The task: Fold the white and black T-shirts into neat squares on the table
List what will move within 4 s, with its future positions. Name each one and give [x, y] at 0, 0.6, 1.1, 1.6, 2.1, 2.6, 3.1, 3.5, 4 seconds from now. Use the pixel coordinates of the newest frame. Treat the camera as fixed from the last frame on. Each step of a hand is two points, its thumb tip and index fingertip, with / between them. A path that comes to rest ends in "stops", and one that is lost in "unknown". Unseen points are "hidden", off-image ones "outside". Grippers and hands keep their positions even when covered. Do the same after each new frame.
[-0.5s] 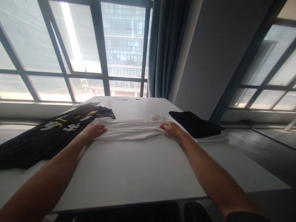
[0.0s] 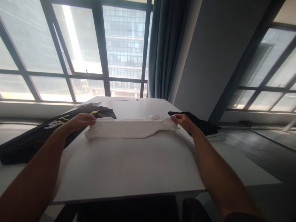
white T-shirt: [132, 128] [134, 142] [133, 144] [131, 148] [130, 138] [131, 134] [133, 130] [131, 125] [130, 127]
left hand: [97, 123]/[95, 125] [106, 136]/[105, 129] [103, 130]/[100, 129] [105, 123]/[105, 122] [104, 106]/[102, 107] [115, 117]/[112, 115] [113, 117]/[112, 114] [99, 137]/[103, 130] [83, 143]/[92, 138]
right hand: [170, 118]/[170, 122] [163, 134]/[163, 128] [166, 131]/[166, 128] [159, 119]/[161, 120] [157, 105]/[160, 103] unknown

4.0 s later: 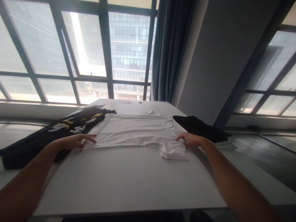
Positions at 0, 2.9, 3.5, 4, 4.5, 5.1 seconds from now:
white T-shirt: [134, 132] [137, 138] [136, 139] [135, 139] [131, 142] [133, 138]
left hand: [86, 148]/[95, 143] [94, 139]/[92, 136] [94, 136]/[91, 134] [105, 128]/[104, 128] [107, 123]/[107, 121] [103, 117]/[103, 117]
right hand: [186, 146]/[176, 141] [185, 142]/[184, 136] [175, 139]/[174, 135] [169, 126]/[171, 126] [156, 119]/[158, 115] [166, 114]/[167, 113]

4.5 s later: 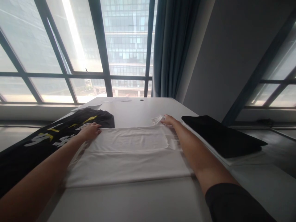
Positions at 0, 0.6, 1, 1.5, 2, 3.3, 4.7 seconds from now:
white T-shirt: [132, 153] [134, 151] [137, 161] [137, 163] [137, 157] [131, 143] [152, 156]
left hand: [101, 131]/[101, 127] [94, 126]/[94, 125] [86, 150]/[85, 148] [83, 160]/[81, 158] [98, 169]/[102, 148] [111, 159]/[111, 154] [135, 182]/[141, 179]
right hand: [161, 122]/[164, 116] [175, 117]/[176, 115] [198, 156]/[189, 139] [204, 168]/[204, 166] [173, 157]/[177, 144] [146, 122]/[150, 118] [178, 165]/[166, 158]

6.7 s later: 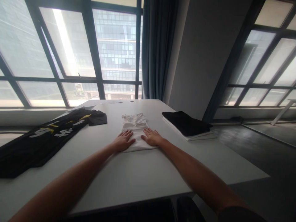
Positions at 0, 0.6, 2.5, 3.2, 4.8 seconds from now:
left hand: [135, 139]/[134, 133] [123, 147]/[131, 142] [138, 151]/[138, 138] [122, 134]/[119, 134] [129, 139]/[128, 134]
right hand: [141, 136]/[142, 130] [154, 141]/[146, 138] unknown

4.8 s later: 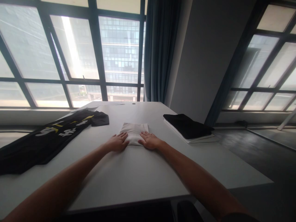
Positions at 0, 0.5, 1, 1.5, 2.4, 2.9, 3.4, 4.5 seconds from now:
white T-shirt: [134, 134] [137, 134] [136, 134] [136, 134] [143, 131] [143, 131] hidden [160, 111]
left hand: [130, 140]/[130, 135] [136, 128]/[133, 125] [133, 127]/[129, 124] [137, 133]/[134, 128] [114, 136]/[112, 132] [114, 136]/[112, 132] [114, 136]/[113, 132] [112, 129]/[111, 127]
right hand: [137, 140]/[138, 134] [137, 128]/[140, 124] [139, 128]/[144, 124] [141, 128]/[145, 125] [153, 122]/[155, 119] [153, 125]/[156, 121] unknown

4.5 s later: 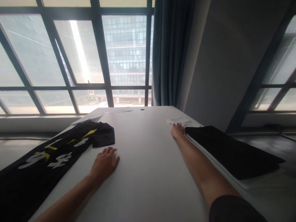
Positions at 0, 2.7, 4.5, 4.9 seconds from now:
white T-shirt: [179, 123] [184, 127] stops
plain black T-shirt: hidden [136, 158] [135, 177] [136, 170]
black T-shirt with yellow and white print: [51, 159] [57, 153] [60, 151] [60, 151]
left hand: [117, 156]/[117, 150] [81, 145]/[75, 144] unknown
right hand: [173, 129]/[174, 124] [183, 157]/[183, 151] [187, 150]/[187, 149] [167, 148]/[166, 138]

